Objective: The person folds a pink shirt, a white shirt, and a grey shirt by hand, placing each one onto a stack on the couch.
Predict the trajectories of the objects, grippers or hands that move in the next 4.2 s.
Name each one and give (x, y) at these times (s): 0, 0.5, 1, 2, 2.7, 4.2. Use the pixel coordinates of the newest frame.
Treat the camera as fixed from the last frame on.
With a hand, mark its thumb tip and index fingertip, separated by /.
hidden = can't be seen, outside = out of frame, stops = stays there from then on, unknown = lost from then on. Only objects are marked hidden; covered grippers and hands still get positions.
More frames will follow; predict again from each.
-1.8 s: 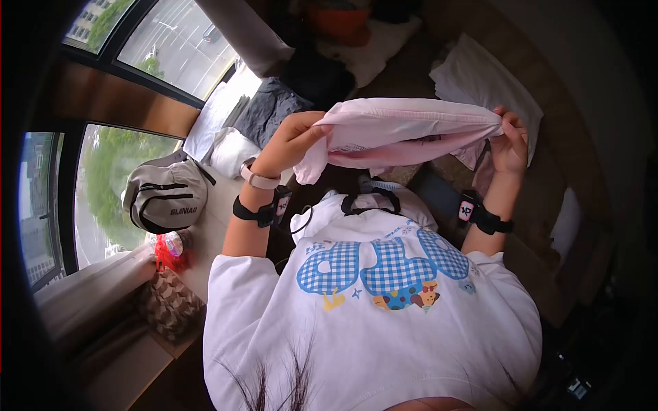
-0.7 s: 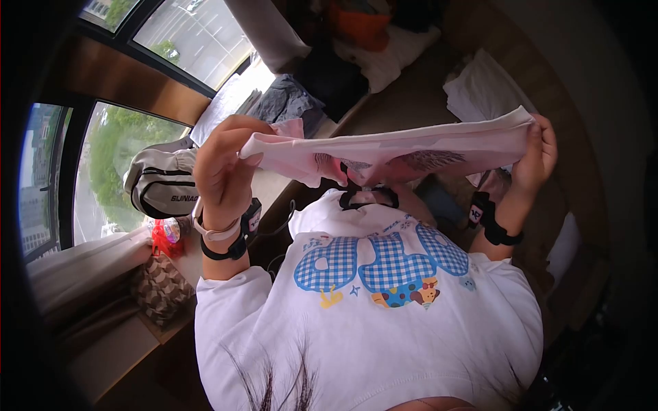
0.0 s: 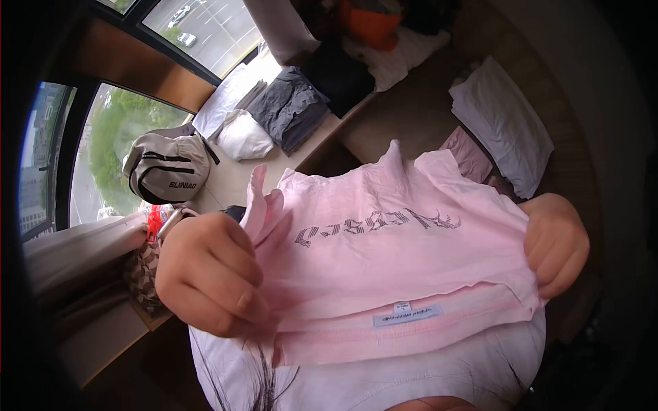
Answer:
pink shirt with wing print: (386, 247) (360, 155) (351, 152) (375, 151) (380, 147) (328, 146)
left hand: (245, 318)/(244, 316) (355, 120)/(329, 147) (241, 174)/(276, 133) (385, 139)/(367, 141) (385, 126)/(380, 107) (316, 140)/(296, 126)
right hand: (547, 294)/(543, 286) (409, 120)/(399, 126) (471, 190)/(423, 157) (426, 157)/(411, 149) (406, 130)/(420, 121) unknown

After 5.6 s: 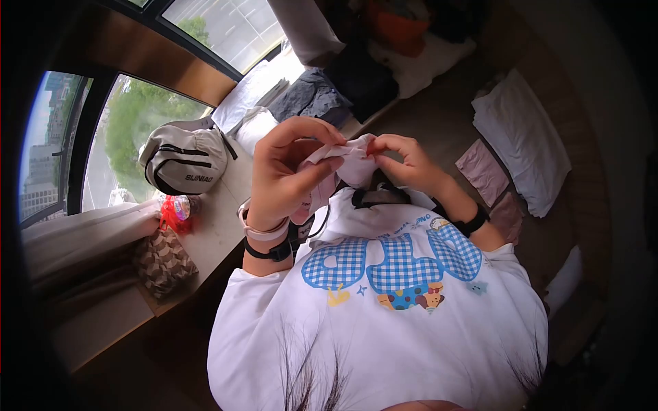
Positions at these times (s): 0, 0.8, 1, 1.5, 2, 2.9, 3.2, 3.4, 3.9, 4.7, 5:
pink shirt with wing print: (344, 166) (356, 165) (351, 163) (351, 170) (398, 166) (374, 208) (364, 214) (362, 211) (379, 192) (373, 200) (366, 204)
left hand: (333, 164)/(330, 142) (318, 164)/(335, 157) (306, 162)/(321, 153) (302, 168)/(314, 161) (304, 192)/(315, 188) (357, 248)/(353, 242) (353, 253)/(349, 247) (355, 253)/(349, 249) (367, 244)/(365, 224) (379, 243)/(384, 234) (382, 245)/(385, 221)
right hand: (377, 160)/(367, 148) (378, 192)/(367, 174) (385, 174)/(376, 171) (384, 181)/(382, 181) (480, 177)/(474, 167) (372, 178)/(358, 160) (351, 202)/(338, 198) (349, 199)/(341, 200) (412, 163)/(422, 162) (395, 143)/(391, 147) (373, 169)/(366, 172)

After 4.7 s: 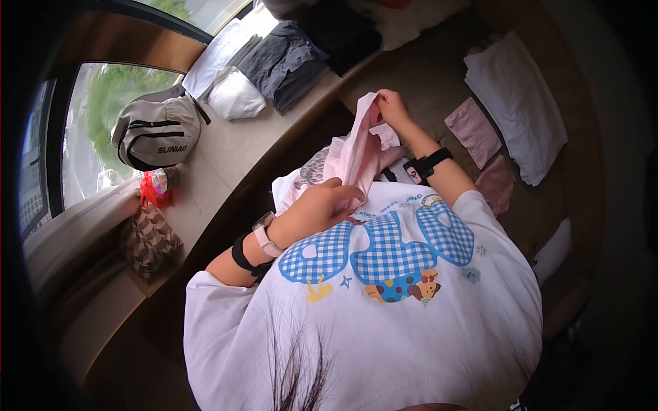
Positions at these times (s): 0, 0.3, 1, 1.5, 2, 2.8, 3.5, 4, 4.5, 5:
pink shirt with wing print: (347, 162) (340, 166) (349, 161) (370, 156) (383, 157) (369, 169) (347, 179) (337, 182) (345, 173) (352, 164)
left hand: (351, 216)/(357, 205) (354, 218)/(359, 189) (350, 214)/(350, 206) (341, 201)/(333, 188) (306, 165)/(315, 156) (329, 233)/(333, 232) (339, 257)/(335, 245) (336, 254)/(330, 247) (321, 236)/(322, 233) (307, 224)/(303, 211)
right hand: (375, 97)/(371, 101) (350, 125)/(343, 129) (388, 108)/(385, 110) (452, 139)/(447, 139) (458, 152)/(450, 157) (424, 166)/(422, 161) (343, 134)/(343, 134) (342, 151)/(335, 150) (405, 131)/(400, 122) (461, 120)/(459, 110)

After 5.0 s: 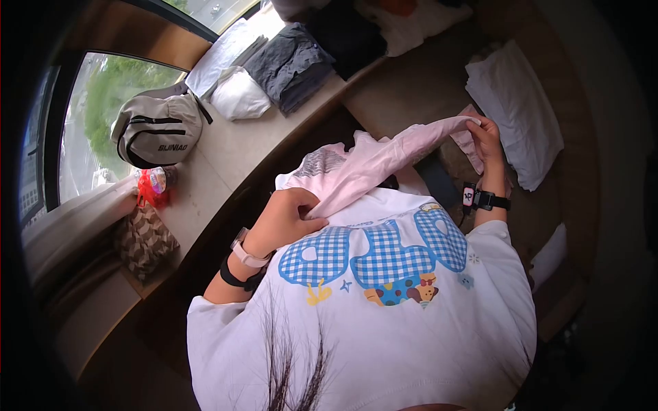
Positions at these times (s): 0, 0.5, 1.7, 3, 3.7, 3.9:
pink shirt with wing print: (365, 164) (374, 136) (418, 191) (378, 202) (374, 207) (368, 207)
left hand: (322, 222)/(317, 209) (279, 166)/(275, 157) (382, 244)/(416, 232) (378, 289)/(446, 250) (376, 310)/(440, 268) (373, 311)/(433, 271)
right hand: (467, 125)/(465, 115) (471, 113)/(471, 103) (548, 177)/(553, 173) (453, 169)/(425, 134) (405, 157)/(398, 134) (427, 177)/(410, 133)

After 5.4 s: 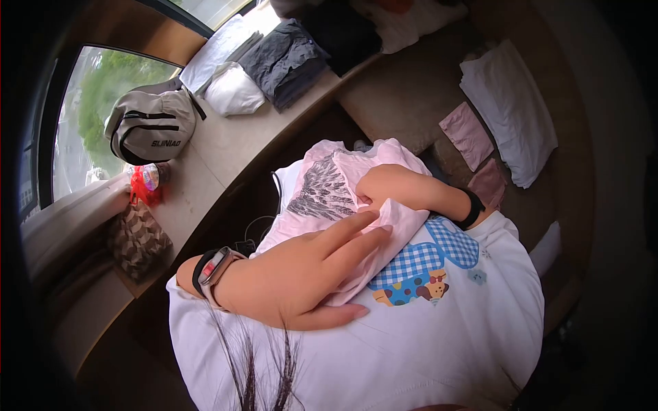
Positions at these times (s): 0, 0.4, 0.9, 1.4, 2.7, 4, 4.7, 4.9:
pink shirt with wing print: (344, 200) (349, 215) (337, 206) (344, 200) (346, 196) (363, 184) (350, 186) (349, 193)
left hand: (356, 310)/(385, 241) (304, 291)/(317, 279) (333, 282)/(371, 286) (329, 328)/(395, 282) (377, 255)/(396, 234) (353, 203)/(377, 185) (384, 278)/(408, 252) (361, 294)/(417, 268)
right hand: (360, 214)/(376, 204) (352, 208)/(371, 202) (335, 182)/(329, 186) (369, 142)/(369, 134) (350, 164)/(336, 158) (399, 137)/(393, 130) (365, 156)/(349, 135) (359, 183)/(337, 159)

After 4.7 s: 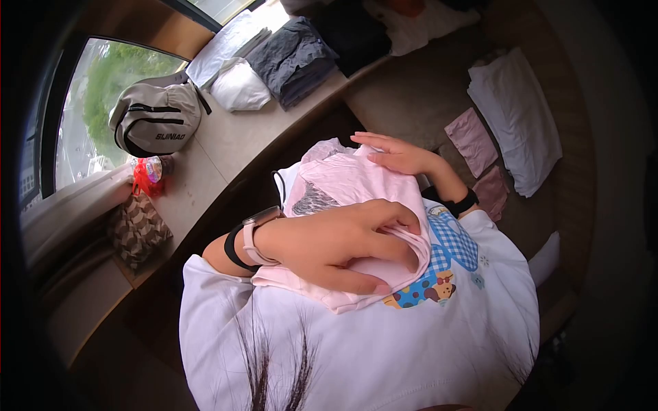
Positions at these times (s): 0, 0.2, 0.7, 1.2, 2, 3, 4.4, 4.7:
pink shirt with wing print: (352, 195) (350, 203) (348, 140) (357, 138) (364, 163) (357, 173) (365, 246) (361, 182)
left hand: (379, 292)/(404, 268) (356, 307)/(412, 286) (295, 74)/(339, 103) (318, 148)/(327, 138) (306, 203)/(310, 183) (298, 215)/(302, 193) (281, 290)/(345, 189) (242, 222)/(311, 193)
right hand: (369, 163)/(354, 141) (361, 190)/(340, 164) (348, 158)/(340, 141) (401, 125)/(378, 135) (425, 197)/(422, 177) (419, 177)/(409, 171) (444, 231)/(364, 204) (442, 171)/(399, 160)

